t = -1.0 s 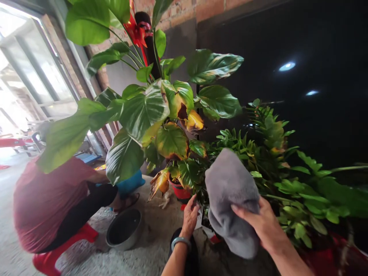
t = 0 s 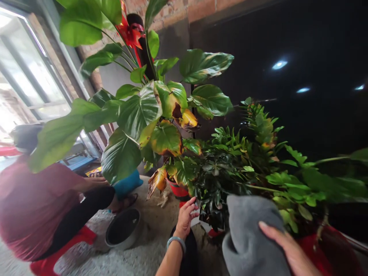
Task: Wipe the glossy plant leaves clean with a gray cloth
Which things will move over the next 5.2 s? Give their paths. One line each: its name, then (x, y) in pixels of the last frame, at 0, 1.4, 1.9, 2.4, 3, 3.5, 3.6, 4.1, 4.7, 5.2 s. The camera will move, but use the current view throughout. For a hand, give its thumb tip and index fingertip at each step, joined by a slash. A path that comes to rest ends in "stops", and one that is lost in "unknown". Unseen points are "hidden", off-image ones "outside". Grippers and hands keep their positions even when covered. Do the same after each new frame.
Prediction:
gray cloth: (253, 236) (238, 199) (206, 188) (189, 192) (213, 230) (217, 232) (220, 235) (212, 224) (205, 198) (218, 212)
right hand: (261, 220)/(255, 220) (235, 198)/(235, 198) (206, 196)/(207, 191) (190, 200)/(189, 187) (211, 240)/(208, 222) (223, 259)/(210, 230) (225, 251)/(213, 229) (217, 233)/(218, 213) (240, 197)/(243, 202) (244, 201)/(242, 206)

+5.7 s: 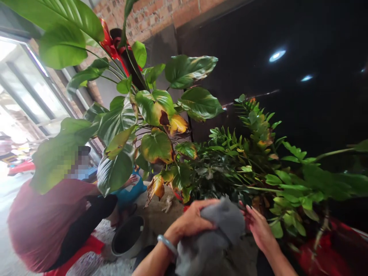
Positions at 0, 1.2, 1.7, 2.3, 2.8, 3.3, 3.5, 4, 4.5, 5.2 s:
gray cloth: hidden (193, 186) (183, 204) (173, 196) (174, 207) (189, 238) (185, 194) (179, 205) (193, 218) (225, 193)
right hand: (243, 206)/(240, 205) (235, 212)/(235, 215) (235, 211)/(235, 213) (235, 212)/(235, 213) (236, 211)/(237, 213) (238, 210)/(237, 213) (238, 210)/(237, 212) (238, 211)/(238, 213) (240, 211)/(239, 213) (243, 212)/(243, 214)

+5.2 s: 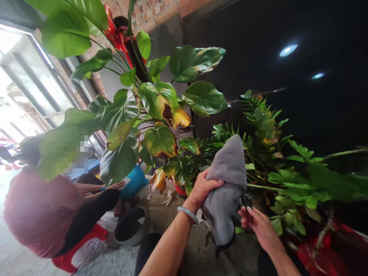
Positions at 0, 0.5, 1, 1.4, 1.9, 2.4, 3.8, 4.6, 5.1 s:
gray cloth: (225, 188) (225, 186) (202, 184) (199, 223) (191, 230) (195, 228) (205, 244) (207, 243) (204, 209)
left hand: (224, 189)/(224, 178) (224, 189)/(225, 174) (201, 187)/(201, 173) (196, 220)/(200, 204) (193, 212)/(193, 206) (198, 218)/(197, 210) (209, 243)/(211, 236) (211, 235)/(209, 225) (204, 202)/(202, 198)
right hand: (243, 208)/(242, 210) (241, 208)/(241, 211) (239, 208)/(240, 210) (239, 210)/(239, 211) (240, 211)/(240, 212) (241, 210)/(240, 210) (235, 181)/(235, 184) (227, 224)/(227, 227) (234, 221)/(229, 224)

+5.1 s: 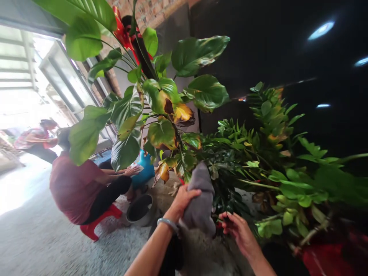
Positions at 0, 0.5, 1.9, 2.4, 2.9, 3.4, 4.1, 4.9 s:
gray cloth: (199, 199) (199, 186) (195, 208) (186, 224) (186, 229) (191, 212) (194, 232) (201, 200)
left hand: (199, 193)/(199, 190) (197, 184)/(197, 177) (194, 201)/(199, 190) (191, 217)/(194, 209) (191, 217)/(192, 212) (195, 205)/(195, 201) (197, 227)/(201, 220) (196, 193)/(204, 183)

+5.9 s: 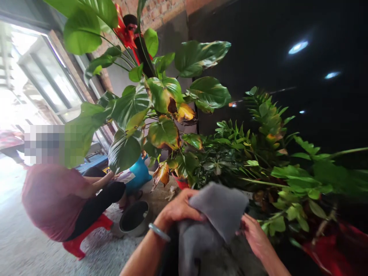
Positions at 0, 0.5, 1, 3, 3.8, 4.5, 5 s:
gray cloth: (209, 224) (191, 228) (192, 209) (225, 209) (198, 204) (202, 221) (225, 203)
left hand: (205, 220)/(206, 210) (193, 210)/(195, 205) (194, 199)/(194, 197) (227, 201)/(227, 189) (197, 191)/(196, 189) (202, 207)/(202, 204) (221, 197)/(221, 189)

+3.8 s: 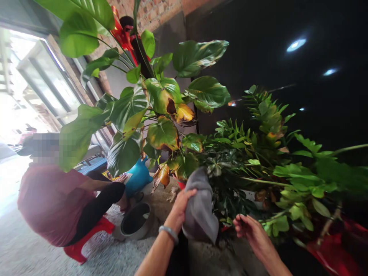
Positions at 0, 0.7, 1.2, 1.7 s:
gray cloth: (200, 205) (204, 223) (227, 204) (235, 198)
left hand: (198, 192)/(197, 190) (204, 208)/(203, 206) (223, 198)/(223, 190) (227, 195)/(228, 189)

